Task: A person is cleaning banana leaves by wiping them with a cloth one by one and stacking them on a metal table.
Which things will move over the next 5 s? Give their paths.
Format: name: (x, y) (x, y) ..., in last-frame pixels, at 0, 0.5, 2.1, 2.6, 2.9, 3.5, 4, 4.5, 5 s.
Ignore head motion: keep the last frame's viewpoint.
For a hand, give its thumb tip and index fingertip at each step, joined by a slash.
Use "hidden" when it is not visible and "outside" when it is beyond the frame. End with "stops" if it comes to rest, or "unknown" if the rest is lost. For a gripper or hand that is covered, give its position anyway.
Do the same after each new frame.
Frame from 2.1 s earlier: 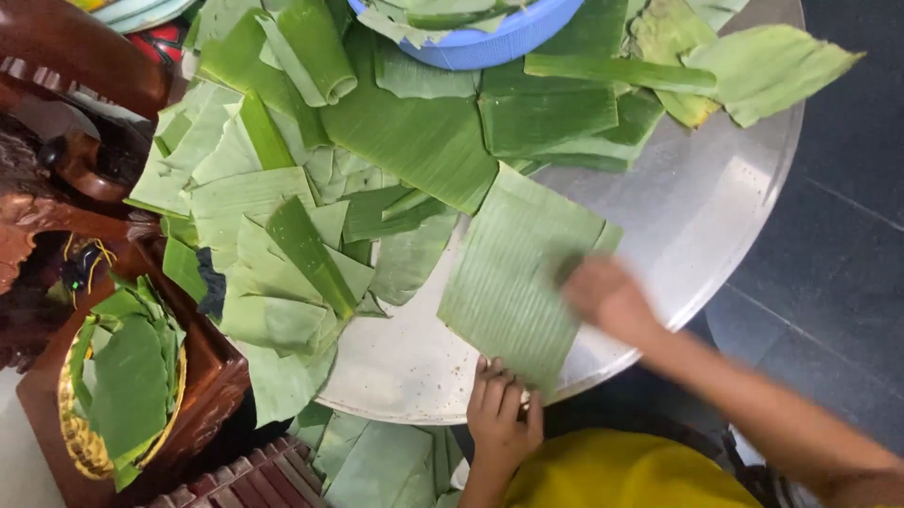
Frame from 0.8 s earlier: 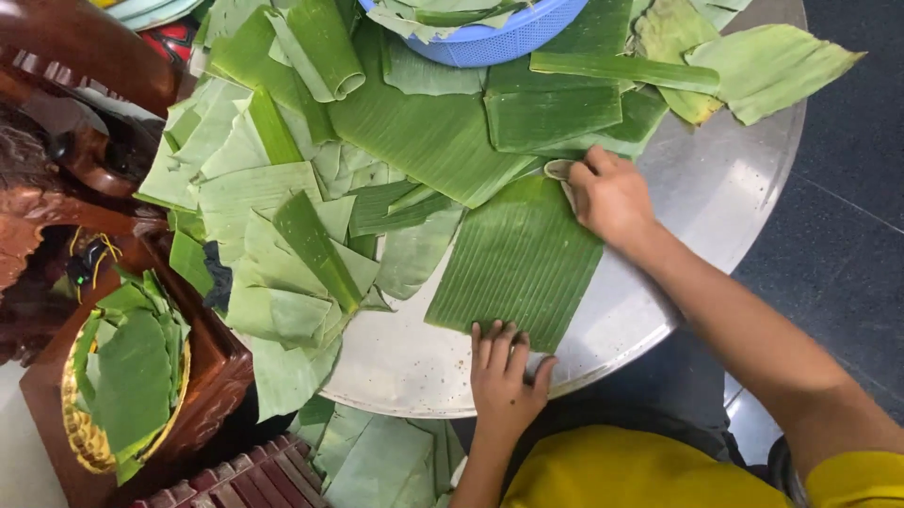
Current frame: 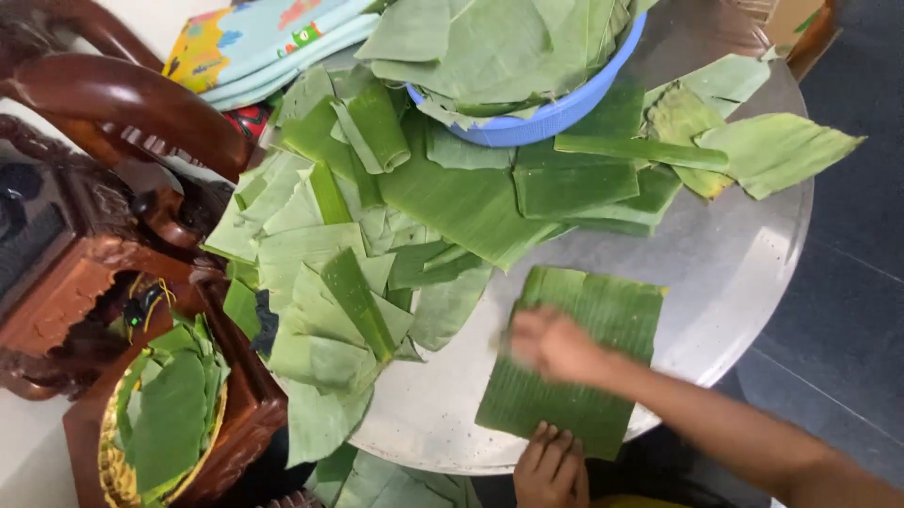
small grey wiping cloth: (508, 339) (527, 320) (568, 258) (611, 244) (622, 241) (533, 325) (547, 345) (494, 360) (463, 304)
rectangular banana leaf piece: (576, 360) (570, 353) outside stops
tapered banana leaf piece: hidden hidden (546, 82) (528, 354) (524, 333) (554, 335) (554, 333) (559, 332) (563, 333)
left hand: (582, 451)/(580, 442) (602, 453)/(583, 436) (326, 497)/(308, 493) (461, 372)/(464, 357) (467, 396)/(436, 383) (500, 429)/(509, 407) (533, 432)/(535, 416) (524, 431)/(533, 414) (526, 428)/(533, 414)
right hand: (530, 342)/(501, 346) (559, 328)/(547, 337) (509, 37)/(499, 32) (515, 249)/(482, 236) (629, 269)/(613, 252) (570, 349)/(548, 344) (566, 356)/(549, 361) (498, 371)/(491, 364) (464, 326)/(458, 329)

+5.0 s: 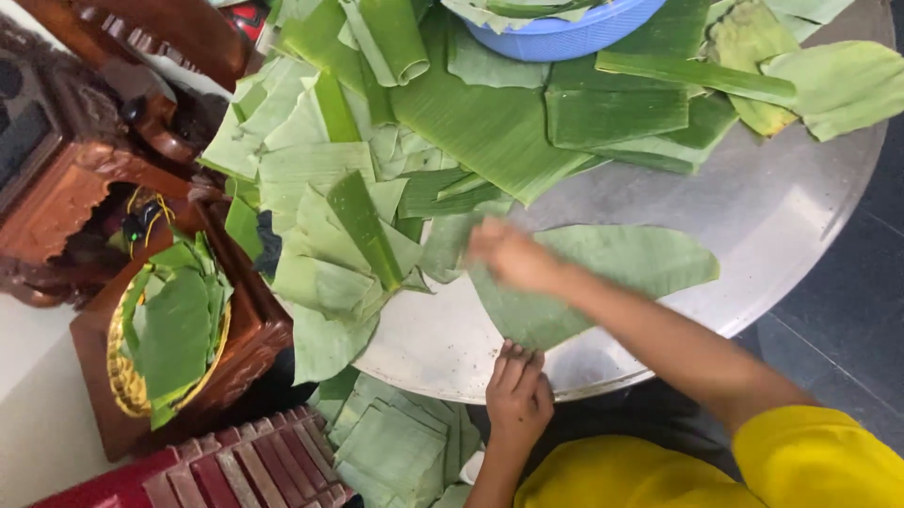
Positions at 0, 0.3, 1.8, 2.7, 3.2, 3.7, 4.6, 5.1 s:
small grey wiping cloth: (477, 240) (497, 298) hidden hidden (441, 296) (454, 234) (690, 184) (690, 184)
tapered banana leaf piece: (582, 277) (579, 266) hidden hidden (525, 274) (540, 298) hidden hidden
right hand: (477, 263)/(471, 265) (524, 293)/(503, 292) unknown

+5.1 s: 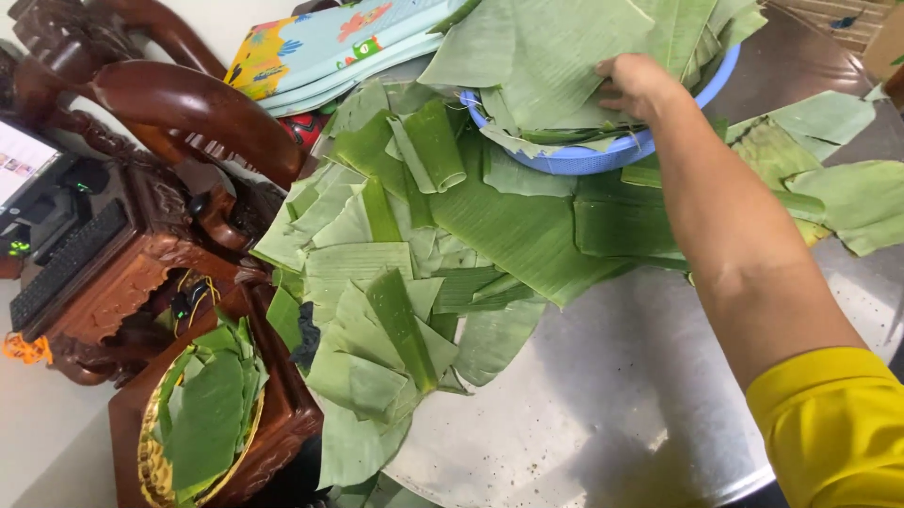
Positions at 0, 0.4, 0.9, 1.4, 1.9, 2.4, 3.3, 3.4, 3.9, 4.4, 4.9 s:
small grey wiping cloth: (737, 296) (737, 296) (724, 286) (712, 277) (669, 281) (649, 281) (574, 363) (555, 378) (589, 318) (597, 306) (530, 320)
square banana leaf piece: (565, 56) (593, 62) (684, 457) (610, 348) (604, 351) (603, 355) (607, 346) (605, 349) (604, 358) (598, 358) (605, 356)
folded dark banana leaf piece: (720, 266) (720, 266) (720, 266) (709, 239) (667, 216) (684, 232) (685, 282) stops
right hand: (602, 68)/(601, 63) (629, 35)/(616, 31) (639, 332)/(605, 356) (721, 278)/(732, 286) (682, 304)/(668, 294) (667, 314)/(652, 300) (596, 402)/(581, 394) (588, 391)/(576, 395) (603, 364)/(601, 373) (598, 363)/(604, 360) (539, 347)/(549, 346)

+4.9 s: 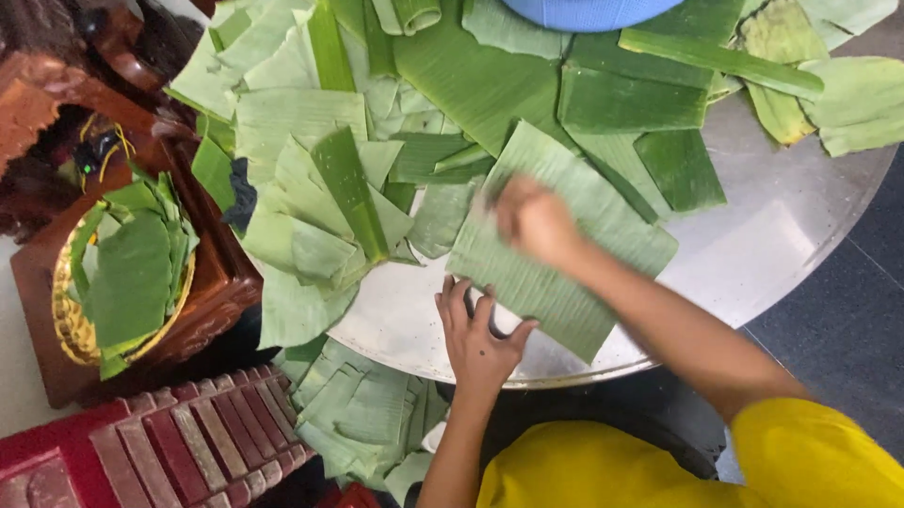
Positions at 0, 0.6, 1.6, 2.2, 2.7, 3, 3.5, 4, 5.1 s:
small grey wiping cloth: (490, 202) (508, 155) (529, 302) (540, 259) (524, 143) (466, 275) (585, 367) (742, 209) (521, 329)
square banana leaf piece: (562, 240) (560, 259) (568, 246) (564, 249) (564, 264) (573, 247) (580, 262) (611, 284) (554, 247)
left hand: (539, 320)/(493, 295) (513, 315)/(495, 308) (555, 344)/(483, 268) (554, 344)/(479, 268) (528, 321)/(495, 303) (495, 317)/(470, 304) (488, 328)/(490, 298) (628, 382)/(637, 355) (544, 361)/(541, 355)
right hand: (495, 231)/(506, 231) (505, 195)/(516, 197) (556, 290)/(565, 287) (554, 274)/(562, 275) (516, 178)/(524, 180) (490, 302)/(488, 299) (602, 372)/(605, 374) (757, 231)/(760, 218) (561, 318)/(555, 318)

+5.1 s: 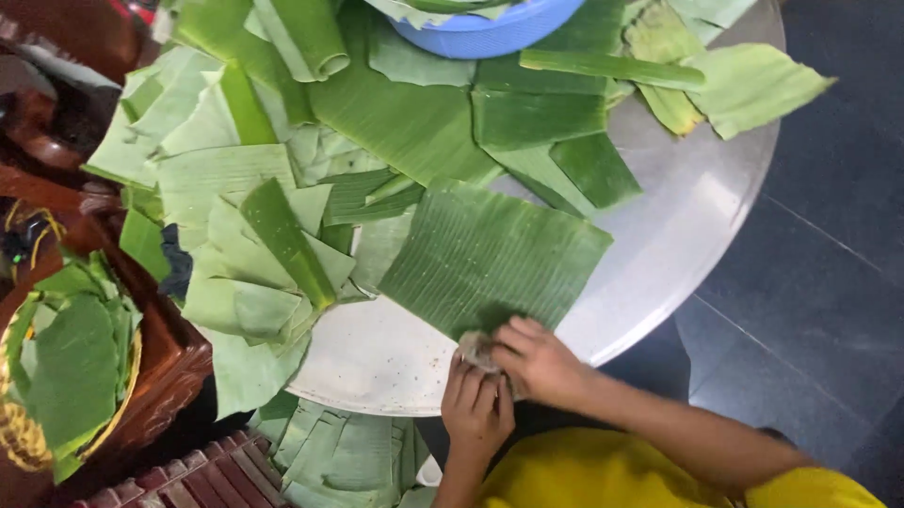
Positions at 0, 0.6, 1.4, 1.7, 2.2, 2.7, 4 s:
small grey wiping cloth: (479, 350) (520, 266) (479, 262) (446, 329) (418, 277) (409, 281) (529, 334)
square banana leaf piece: (494, 265) (487, 276) (500, 306) (505, 301) (501, 304) (506, 307) (509, 312)
left hand: (502, 380)/(500, 373) (497, 379)/(497, 369) (470, 366)/(471, 355) (459, 362)/(457, 360) (456, 364)/(436, 363) (468, 365)/(397, 355) (507, 403)/(503, 390)
right hand: (516, 332)/(510, 333) (533, 287)/(533, 300) (507, 263)/(501, 270) (479, 294)/(474, 312) (430, 291)/(429, 308) (419, 289)/(427, 290) (544, 365)/(545, 368)

